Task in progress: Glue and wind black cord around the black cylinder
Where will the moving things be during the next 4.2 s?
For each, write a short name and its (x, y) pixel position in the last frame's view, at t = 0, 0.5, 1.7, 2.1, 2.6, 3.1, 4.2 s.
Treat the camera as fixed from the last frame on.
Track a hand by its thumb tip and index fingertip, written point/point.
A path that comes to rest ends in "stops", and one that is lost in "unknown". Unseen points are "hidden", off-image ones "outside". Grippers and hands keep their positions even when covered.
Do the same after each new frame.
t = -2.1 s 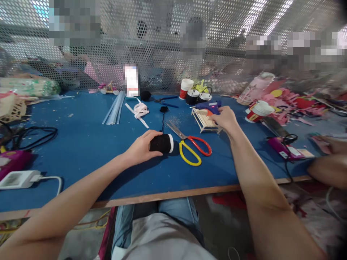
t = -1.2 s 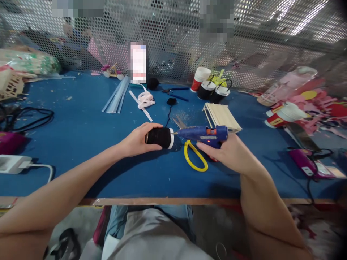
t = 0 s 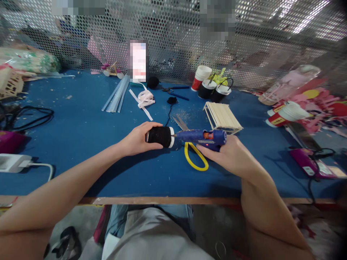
blue hot glue gun: (204, 138) (205, 137) (203, 134) (202, 133) (204, 134) (205, 137) (230, 106)
left hand: (162, 147)/(163, 127) (162, 149)/(165, 127) (160, 149)/(168, 130) (160, 150)/(169, 131) (160, 150)/(168, 131) (160, 150)/(166, 129) (161, 147)/(163, 126)
right hand: (199, 147)/(198, 146) (200, 145)/(199, 143) (198, 141)/(210, 151) (198, 141)/(210, 149) (199, 142)/(212, 150) (200, 146)/(204, 149) (223, 117)/(226, 120)

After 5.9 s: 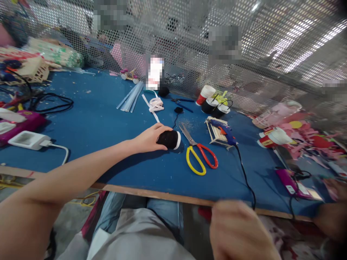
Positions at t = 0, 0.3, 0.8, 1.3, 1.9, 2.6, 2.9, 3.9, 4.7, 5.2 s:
black cord-wrapped cylinder with white rim: (169, 139) (171, 143) (175, 146) (173, 146) (174, 151) (176, 150) (177, 150) (178, 147) (178, 147) (178, 144)
black cord with small ball end: (176, 120) (176, 120) (176, 122) (188, 133) (187, 131) (184, 130) (182, 129) (181, 126) stops
left hand: (166, 148)/(172, 130) (169, 152)/(177, 135) (168, 154)/(185, 130) (173, 151)/(172, 138) (174, 157)/(174, 144) (173, 161)/(176, 141) (174, 161)/(178, 140) (174, 160)/(179, 138) (176, 158)/(178, 137) (177, 153)/(178, 136)
right hand: (217, 201)/(209, 194) (187, 130)/(181, 135) (177, 134)/(173, 134) (197, 123)/(197, 129) (194, 122)/(195, 128) (187, 127)/(189, 133) (185, 129)/(187, 135) (183, 130)/(185, 137) (182, 130)/(183, 137) (181, 131)/(185, 138)

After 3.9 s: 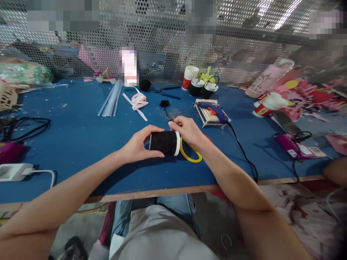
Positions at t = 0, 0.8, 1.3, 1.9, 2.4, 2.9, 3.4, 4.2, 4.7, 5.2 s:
black cord-wrapped cylinder with white rim: (165, 142) (164, 142) (163, 139) (161, 135) (161, 126) (166, 137) (165, 140) (162, 133) (158, 132) (155, 129)
blue hot glue gun: (216, 111) (216, 111) (216, 111) (216, 111) (216, 111) (216, 111) (216, 111) (213, 108) (203, 102) (193, 125)
black cord with small ball end: (169, 118) (168, 118) (168, 117) (166, 116) (164, 111) stops
left hand: (164, 157)/(164, 133) (164, 155)/(163, 131) (162, 149)/(162, 131) (162, 147)/(158, 126) (163, 128)/(163, 116) (166, 145)/(169, 122) (166, 146)/(169, 129) (163, 140)/(165, 124) (159, 139)/(162, 124) (157, 136)/(158, 121)
right hand: (168, 123)/(172, 129) (167, 123)/(171, 130) (166, 124)/(173, 130) (174, 119)/(175, 130) (171, 119)/(173, 125) (174, 110)/(161, 123) (160, 107)/(155, 121) (215, 115)/(219, 113) (198, 113)/(202, 116) (186, 133)/(192, 137)

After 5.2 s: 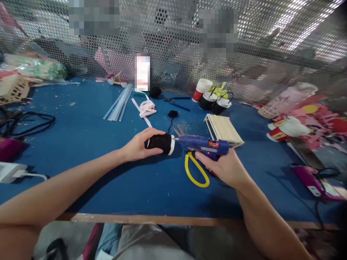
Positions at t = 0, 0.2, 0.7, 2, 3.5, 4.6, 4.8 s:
blue hot glue gun: (205, 146) (204, 150) (202, 153) (205, 153) (205, 150) (234, 123) (235, 121)
right hand: (196, 154)/(202, 159) (195, 158)/(198, 155) (196, 160)/(198, 158) (198, 160)/(200, 157) (198, 156)/(202, 158) (225, 130)/(228, 134) (231, 124)/(236, 133)

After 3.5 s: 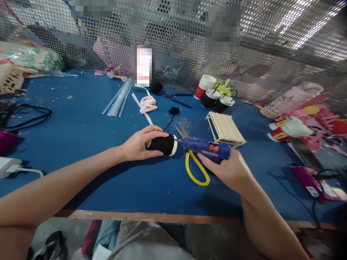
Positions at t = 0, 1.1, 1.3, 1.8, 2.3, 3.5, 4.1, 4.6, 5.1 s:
black cord-wrapped cylinder with white rim: (163, 144) (162, 140) (163, 141) (163, 142) (168, 150) (171, 156) (171, 153) (171, 146) (168, 152)
blue hot glue gun: (207, 149) (238, 122) (238, 119) (227, 123) (236, 130) stops
black cord with small ball end: (171, 121) (171, 121) (171, 121) (171, 121) (172, 124) (179, 127) (179, 126) (180, 125) (176, 127)
left hand: (162, 153)/(169, 136) (162, 149)/(166, 132) (162, 149)/(166, 133) (162, 150)/(169, 135) (164, 162)/(172, 134) (166, 168)/(171, 145) (166, 167)/(173, 145) (166, 165)/(171, 136) (168, 163)/(170, 138)
right hand: (199, 155)/(204, 157) (229, 129)/(231, 132) (234, 123)/(239, 132) (220, 122)/(221, 122) (168, 139)/(164, 138) (181, 135)/(183, 141) (180, 136)/(183, 142) (182, 135)/(184, 139) (178, 138)/(179, 141)

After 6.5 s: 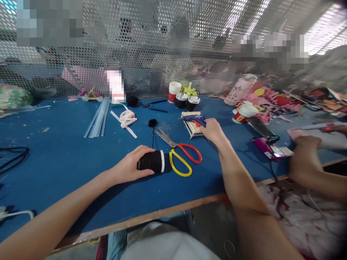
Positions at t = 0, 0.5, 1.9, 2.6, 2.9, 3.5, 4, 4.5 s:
black cord-wrapped cylinder with white rim: (151, 162) (147, 155) (143, 150) (143, 150) (143, 150) (144, 152) (146, 154) (147, 155)
blue hot glue gun: (197, 121) (189, 120) (178, 146) (177, 147) (178, 147) (180, 145) stops
left hand: (153, 172)/(156, 152) (149, 164)/(150, 146) (145, 159)/(147, 141) (145, 158)/(147, 141) (145, 159)/(147, 141) (145, 161)/(148, 143) (146, 163)/(150, 147) (145, 164)/(151, 149)
right hand: (201, 126)/(201, 124) (189, 129)/(189, 121) (175, 153)/(176, 152) (175, 152)/(177, 154) (176, 153)/(177, 154) (177, 152)/(179, 153) (177, 151)/(185, 155) (177, 151)/(183, 154)

